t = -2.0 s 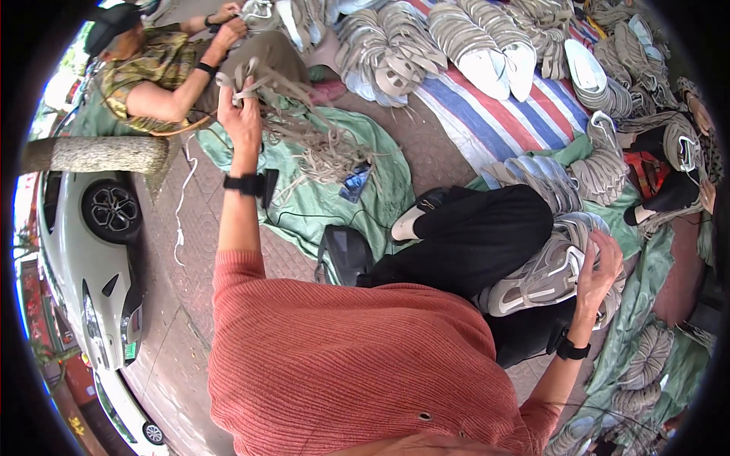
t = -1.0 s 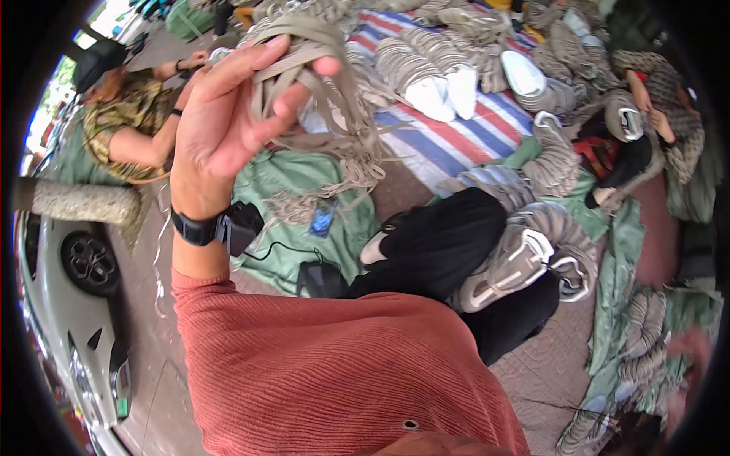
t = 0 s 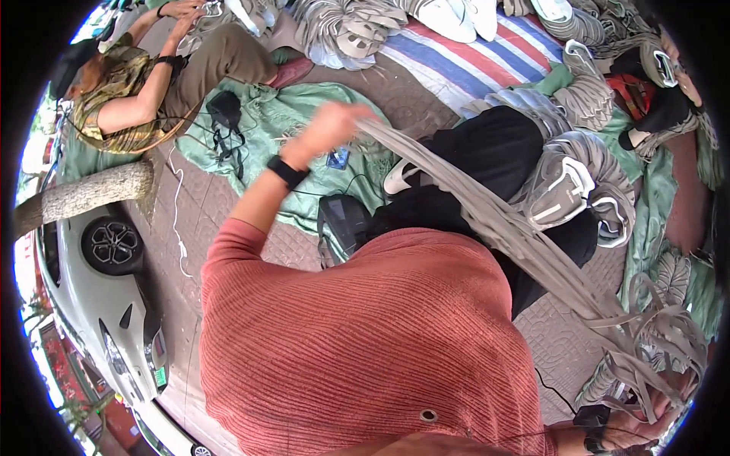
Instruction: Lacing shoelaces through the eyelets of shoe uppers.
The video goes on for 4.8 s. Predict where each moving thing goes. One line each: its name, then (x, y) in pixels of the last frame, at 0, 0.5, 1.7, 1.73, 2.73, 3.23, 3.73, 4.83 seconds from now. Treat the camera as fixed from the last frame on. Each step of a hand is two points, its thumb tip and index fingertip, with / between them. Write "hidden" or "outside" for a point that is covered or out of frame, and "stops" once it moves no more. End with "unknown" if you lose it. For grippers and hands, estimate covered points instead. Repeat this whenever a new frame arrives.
bundle of beige shoelaces: (536, 256) (497, 240) (534, 328) (533, 328) (492, 261) (492, 261) (492, 261) (511, 216)
gray and white shoe upper: (557, 199) (557, 199) (557, 199) (557, 199) (531, 183) (543, 199) (556, 193) (556, 193)
left hand: (351, 130)/(367, 120) (200, 129)/(197, 132) (506, 247)/(514, 243) (506, 249)/(511, 244) (549, 163)/(552, 131) (540, 185)/(563, 166) (575, 253)/(589, 243) (584, 225)/(571, 229)

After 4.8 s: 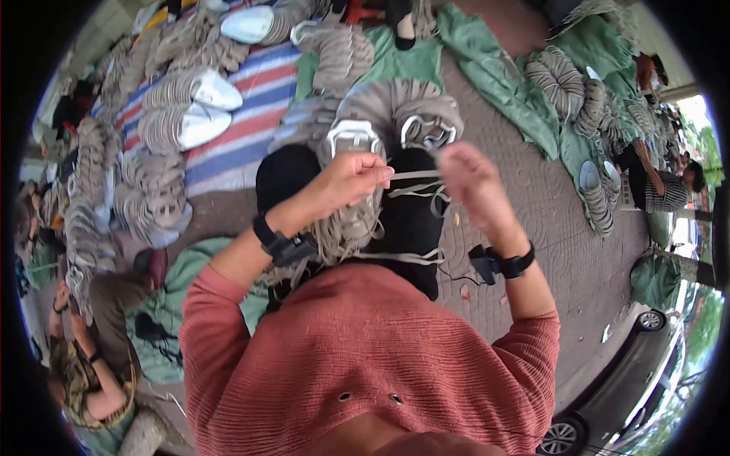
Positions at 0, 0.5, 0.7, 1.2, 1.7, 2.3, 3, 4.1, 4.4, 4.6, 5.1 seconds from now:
bundle of beige shoelaces: (342, 228) (308, 235) (319, 252) (303, 260) stops
gray and white shoe upper: (351, 160) (351, 160) (351, 160) (351, 160) (354, 181) (352, 180) (352, 175) stops
single beige shoelace: (413, 174) (410, 261) (408, 260) (371, 194) (357, 191) (356, 194) (352, 187) (350, 185) stops
left hand: (389, 172)/(385, 186) (319, 262)/(318, 272) (324, 229)/(325, 213) (307, 252)/(299, 236) (345, 184)/(337, 181) (343, 187)/(335, 183) (342, 178)/(333, 175) (340, 177)/(331, 172) (339, 177)/(331, 172) (339, 175)/(331, 170) (337, 181)/(338, 174)
right hand: (448, 161)/(444, 161) (624, 211)/(623, 219) (545, 184)/(543, 179) (379, 191)/(378, 188) (373, 189)/(372, 184) (369, 190)/(370, 189) (365, 186)/(365, 183) (363, 182)/(365, 180) (361, 181)/(362, 179) (355, 179)/(356, 176) (359, 183)/(359, 182)

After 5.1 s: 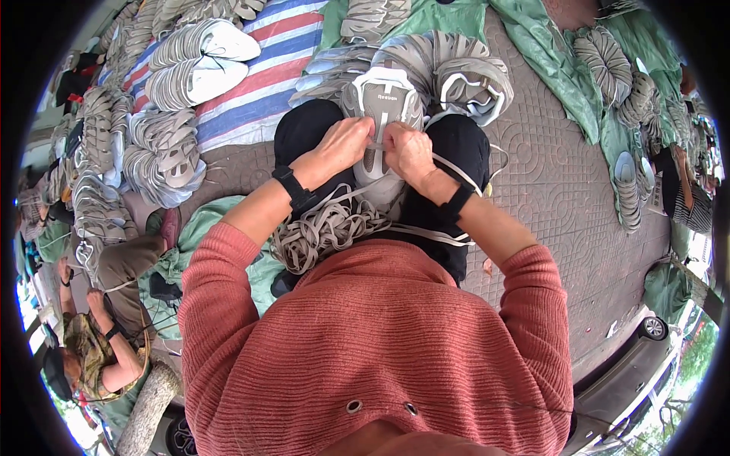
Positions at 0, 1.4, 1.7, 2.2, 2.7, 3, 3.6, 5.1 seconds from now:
single beige shoelace: (376, 146) (359, 144) (376, 164) (385, 137) (404, 144) (400, 145) (389, 145) hidden
left hand: (367, 139)/(368, 132) (139, 164)/(140, 167) (330, 104)/(339, 114) (315, 65)/(317, 72) (343, 53)/(354, 61) (396, 18)/(412, 30) (409, 38)/(402, 45) (394, 154)/(398, 124)
right hand: (391, 142)/(391, 141) (622, 203)/(621, 196) (384, 152)/(378, 141) (426, 109)/(422, 106) (523, 86)/(501, 66) (455, 31)/(442, 28) (423, 28)/(411, 19) unknown

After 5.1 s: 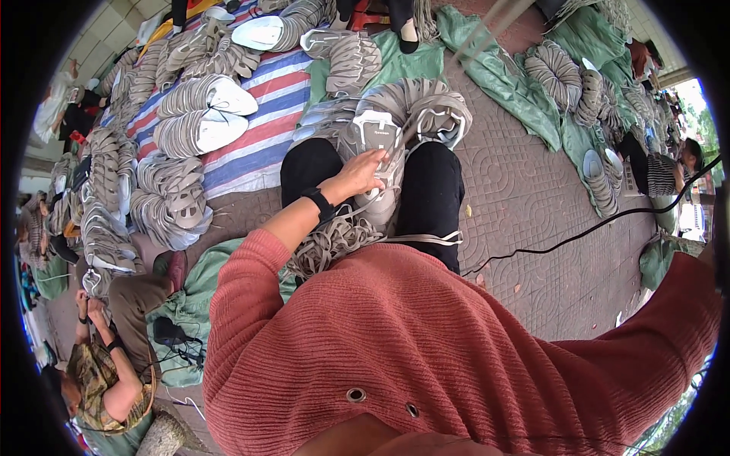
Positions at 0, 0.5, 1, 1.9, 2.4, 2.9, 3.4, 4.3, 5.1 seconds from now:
single beige shoelace: hidden (419, 124) (382, 174) (372, 193) (370, 190) (377, 181) stops
left hand: (383, 186)/(384, 160) (393, 159)/(389, 156) (175, 154)/(182, 150) (341, 192)/(336, 211) (307, 205)/(302, 200) (357, 167)/(356, 168) (359, 179)/(357, 175) (355, 182)/(353, 179) (359, 183)/(367, 164)

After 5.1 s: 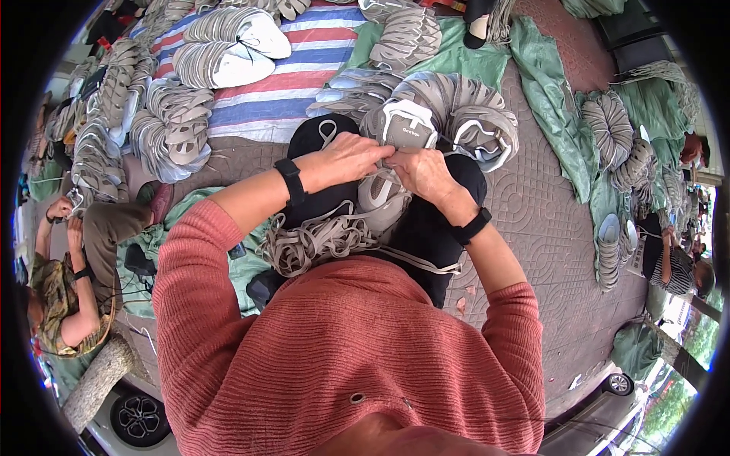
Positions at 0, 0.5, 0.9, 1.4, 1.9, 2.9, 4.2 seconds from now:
gray and white shoe upper: (396, 160) (395, 163) (393, 165) (398, 167) (406, 166) (413, 161) (404, 162)
single beige shoelace: (386, 171) (383, 173) (382, 183) (386, 179) (442, 174) (436, 159) (422, 146)
left hand: (371, 171)/(386, 153) (370, 172)/(376, 160) (373, 179)/(373, 166) (377, 186)/(377, 163) (376, 177)/(387, 160) (389, 170)/(400, 153) (402, 144)/(395, 150)
right hand: (399, 166)/(393, 164) (396, 168)/(393, 168) (395, 178)/(394, 177) (401, 175)/(401, 167) (590, 184)/(598, 177) (509, 141)/(512, 142) (437, 163)/(441, 151)

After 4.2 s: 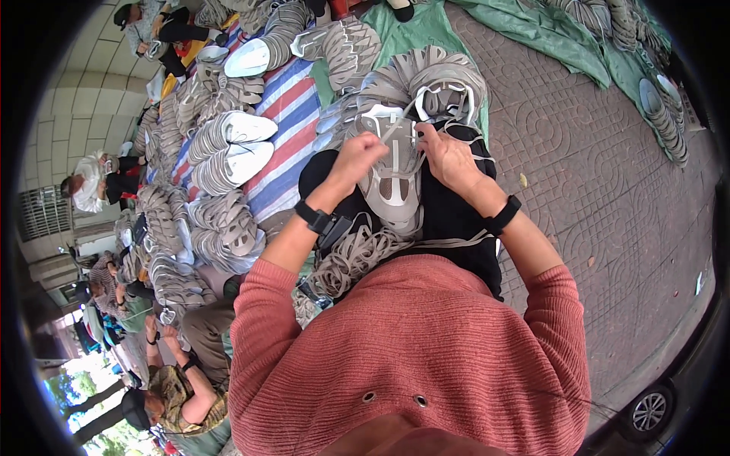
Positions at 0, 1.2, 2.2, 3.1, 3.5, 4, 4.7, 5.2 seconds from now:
gray and white shoe upper: (391, 163) (377, 169) (384, 175) stops
single beige shoelace: (401, 139) (399, 175) (398, 183) (403, 178) (403, 181) (368, 171) (357, 168) (387, 184)
left hand: (384, 149)/(383, 157) (380, 173)/(383, 166) (391, 189)/(395, 181) (390, 176)/(400, 179) (399, 173)/(400, 171) (297, 75)/(296, 72) (288, 141)/(280, 122) (385, 160)/(385, 157)
right hand: (425, 144)/(421, 132) (413, 184)/(416, 183) (408, 192)/(407, 202) (409, 188)/(411, 169) (412, 188)/(412, 176) (421, 189)/(411, 173) (417, 181)/(405, 171) (416, 183)/(403, 172)

